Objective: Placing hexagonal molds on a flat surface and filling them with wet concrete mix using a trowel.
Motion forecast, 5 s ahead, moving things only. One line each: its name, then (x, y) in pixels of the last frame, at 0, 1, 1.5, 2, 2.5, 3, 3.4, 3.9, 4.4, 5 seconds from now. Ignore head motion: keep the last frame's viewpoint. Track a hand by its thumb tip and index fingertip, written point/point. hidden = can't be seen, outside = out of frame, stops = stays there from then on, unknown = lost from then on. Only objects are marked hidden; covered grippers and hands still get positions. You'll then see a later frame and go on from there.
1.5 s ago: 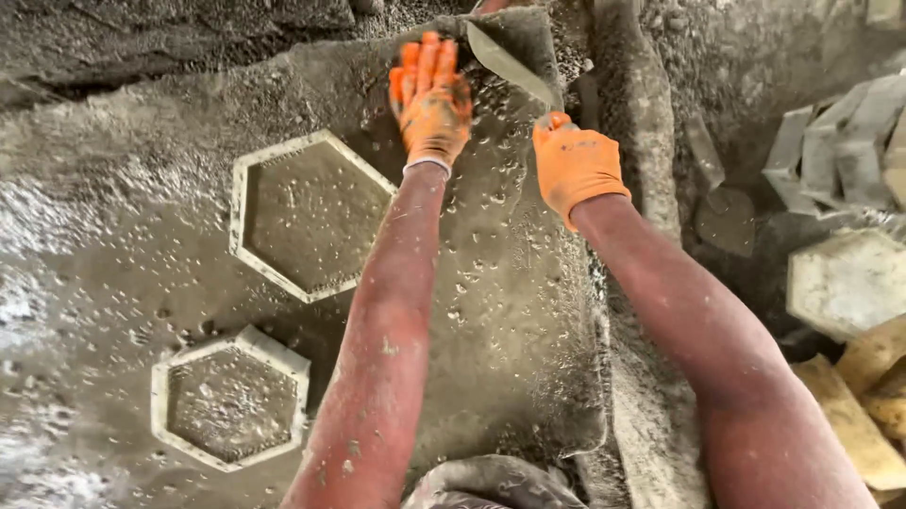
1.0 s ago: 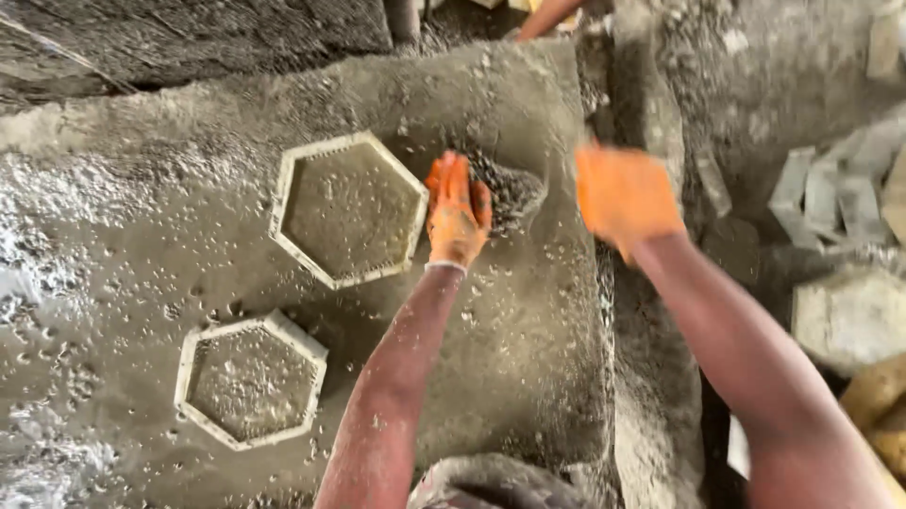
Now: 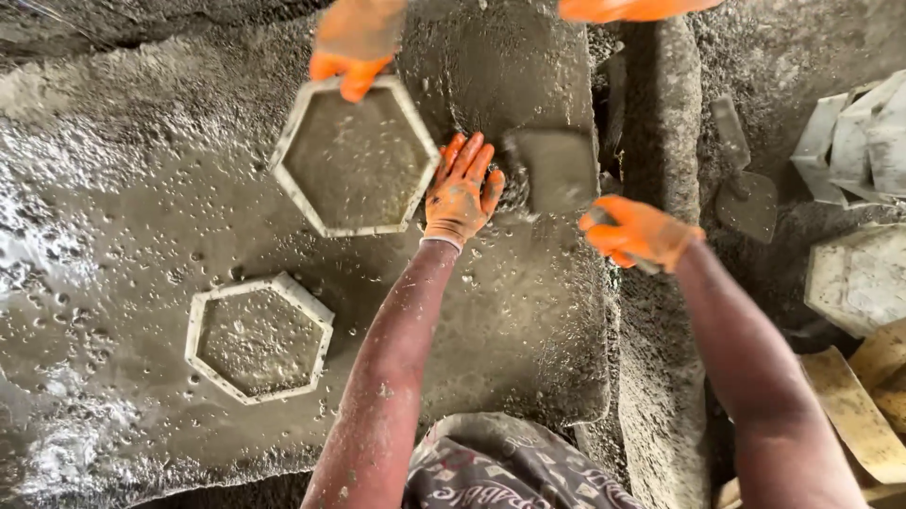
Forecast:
metal trowel: (555, 173) (507, 292) (473, 324) (320, 310) (308, 297) (327, 302) (501, 312) (591, 318) (520, 280) (494, 181)
white hexagonal mold filled with concrete: (259, 339) (259, 339) (259, 339) (259, 339) (259, 339) (259, 339) (341, 251) (468, 76) (447, 84) (447, 84)
left hand: (497, 173)/(488, 144) (499, 282)/(484, 257) (467, 319)/(452, 302) (272, 337)/(245, 329) (321, 438)/(316, 429) (280, 361)/(288, 346) (312, 315)/(303, 301) (472, 142)/(479, 137) (386, 369)/(388, 356) (425, 475)/(428, 468)
right hand: (591, 234)/(589, 225) (532, 346)/(532, 336) (506, 382)/(501, 371) (372, 350)/(381, 329) (346, 331)/(353, 325) (371, 338)/(386, 341) (519, 372)/(521, 372) (590, 365)/(589, 371) (531, 336)/(536, 341) (519, 244)/(525, 233)

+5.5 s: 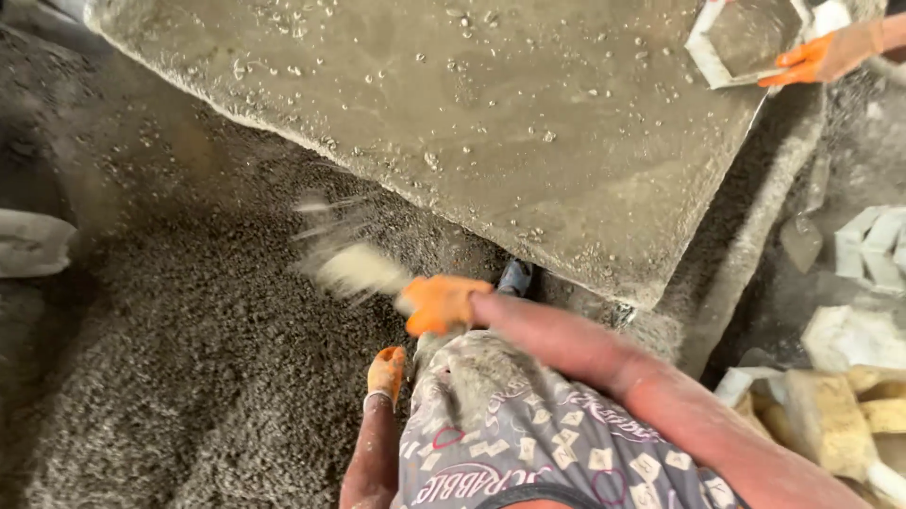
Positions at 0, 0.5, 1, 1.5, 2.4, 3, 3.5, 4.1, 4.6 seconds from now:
metal trowel: (365, 271) (543, 144) outside (333, 269) (312, 209) (594, 54) (423, 239) (580, 229) (475, 201)
left hand: (403, 347)/(400, 346) (403, 350)/(404, 350) (416, 359)/(413, 359) (423, 359)/(420, 360) (437, 369)/(437, 370) (403, 381)/(402, 380) (427, 377)/(429, 376) (430, 404)/(431, 405) (413, 404)/(415, 400)
right hand: (426, 322)/(415, 311) (550, 211)/(554, 193) (629, 63)/(646, 54) (393, 299)/(395, 293) (383, 252)/(387, 246) (585, 143)/(600, 123) (470, 296)/(478, 285) (533, 278)/(532, 276) (491, 271)/(495, 251)

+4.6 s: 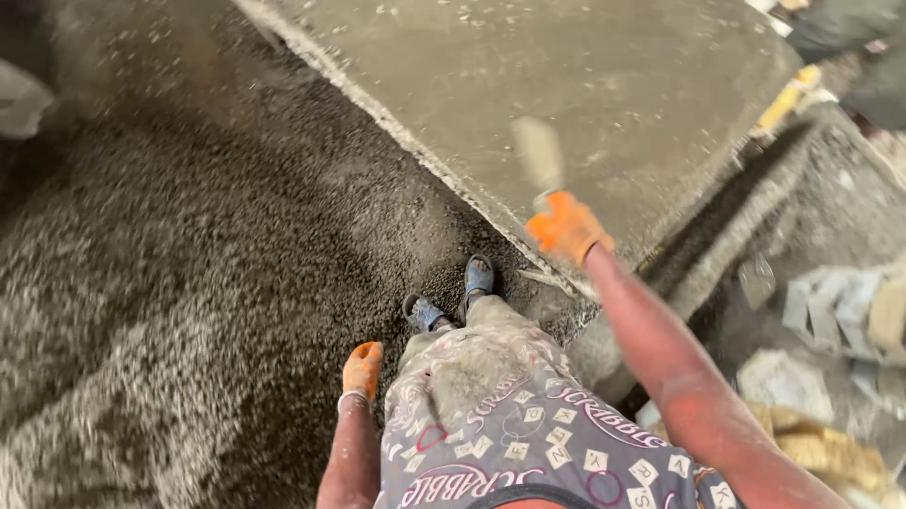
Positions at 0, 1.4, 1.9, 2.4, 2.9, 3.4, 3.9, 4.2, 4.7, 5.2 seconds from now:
metal trowel: (538, 156) (760, 38) (419, 172) (540, 139) (519, 179) (525, 175) (650, 43) (677, 63) (328, 216) (598, 26)
left hand: (379, 343)/(379, 342) (416, 330)/(408, 334) (401, 332)/(395, 334) (359, 359)/(359, 364) (366, 315)/(368, 319) (373, 311)/(374, 315) (377, 299)/(374, 302) (386, 298)/(383, 299) (385, 320)/(379, 320) (377, 329)/(374, 328)
right hand: (528, 224)/(534, 210) (687, 118)/(707, 113) (474, 237)/(465, 217) (525, 199)/(530, 189) (519, 233)/(521, 222) (518, 228)/(520, 219) (627, 105)/(636, 104) (626, 122)/(640, 118) (398, 277)/(390, 250) (444, 186)/(448, 181)

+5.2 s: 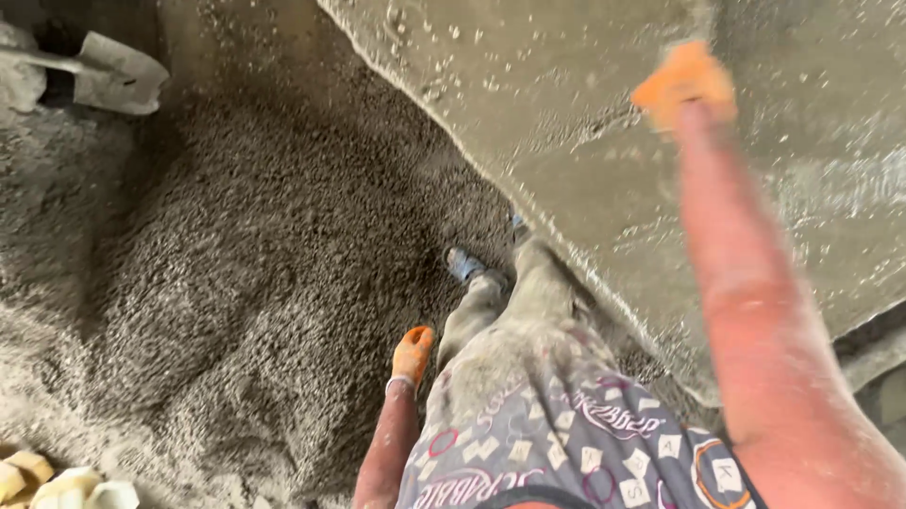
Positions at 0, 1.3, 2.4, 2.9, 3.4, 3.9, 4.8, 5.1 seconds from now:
metal trowel: (697, 21) (354, 262) outside (306, 190) outside (443, 12) (363, 33) (335, 40)
left hand: (428, 334)/(426, 331) (420, 324)/(419, 322) (420, 257)/(418, 260) (413, 260)/(411, 257) (411, 252)/(407, 257) (439, 233)/(433, 235) stops
right hand: (498, 208)/(503, 201) (425, 316)/(414, 280) (669, 5)/outside (394, 232)/(376, 196) outside (476, 97)/(478, 78) outside (421, 106)/(411, 86)

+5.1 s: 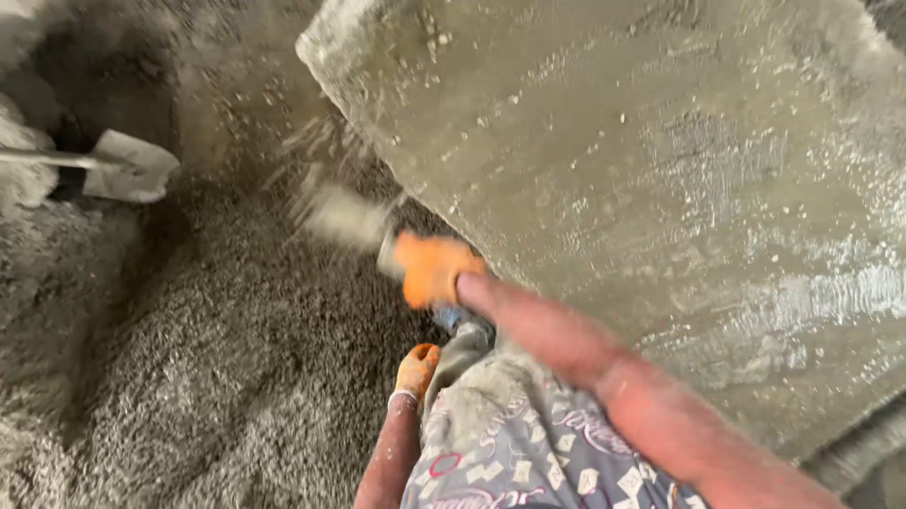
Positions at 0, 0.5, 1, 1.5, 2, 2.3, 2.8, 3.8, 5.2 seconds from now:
metal trowel: (347, 219) outside (638, 8) (615, 36) (481, 152) (401, 223) (659, 71) (657, 294) hidden
left hand: (437, 348)/(434, 346) (426, 368)/(421, 368) (465, 324)/(459, 322) (448, 351)/(444, 348) (460, 341)/(454, 336) (466, 342)/(459, 337) (432, 342)/(426, 339) (440, 331)/(432, 333) (504, 291)/(493, 277)
right hand: (425, 278)/(417, 252) (642, 70)/(664, 40) (508, 146)/(523, 113) (624, 148)/(639, 104) (600, 111)/(610, 87) (468, 288)/(453, 266) (624, 157)/(643, 135) (623, 357)/(619, 349) outside

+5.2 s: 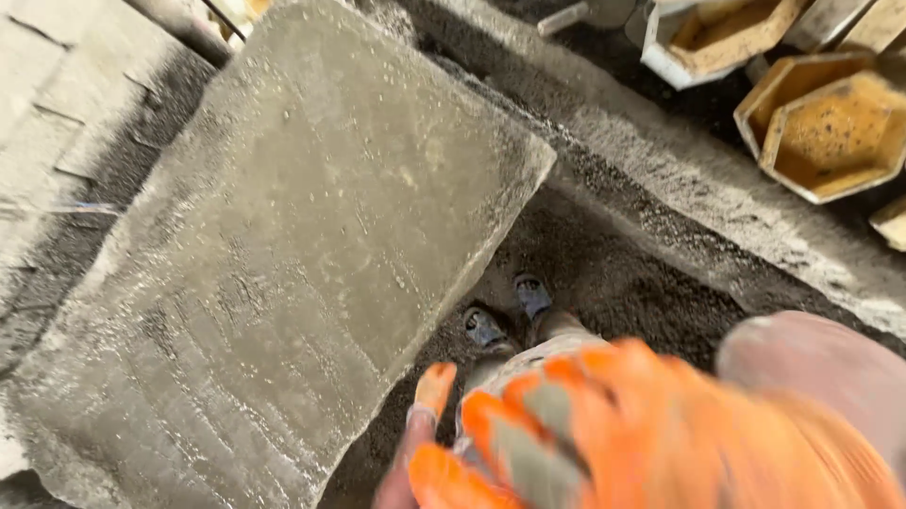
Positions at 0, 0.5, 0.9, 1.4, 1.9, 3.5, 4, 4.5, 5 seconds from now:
bunch of gray and tan hexagonal molds: hidden hidden hidden (873, 58) (873, 58) (778, 66) (774, 35) (762, 42) (767, 37)
left hand: (454, 364)/(450, 362) (481, 323)/(474, 320) (481, 296)/(469, 291) (481, 270)/(463, 256) (528, 143)/(488, 115) (464, 26)/(474, 9) (437, 10)/(463, 8) (467, 42)/(479, 17) (444, 55)/(461, 24)

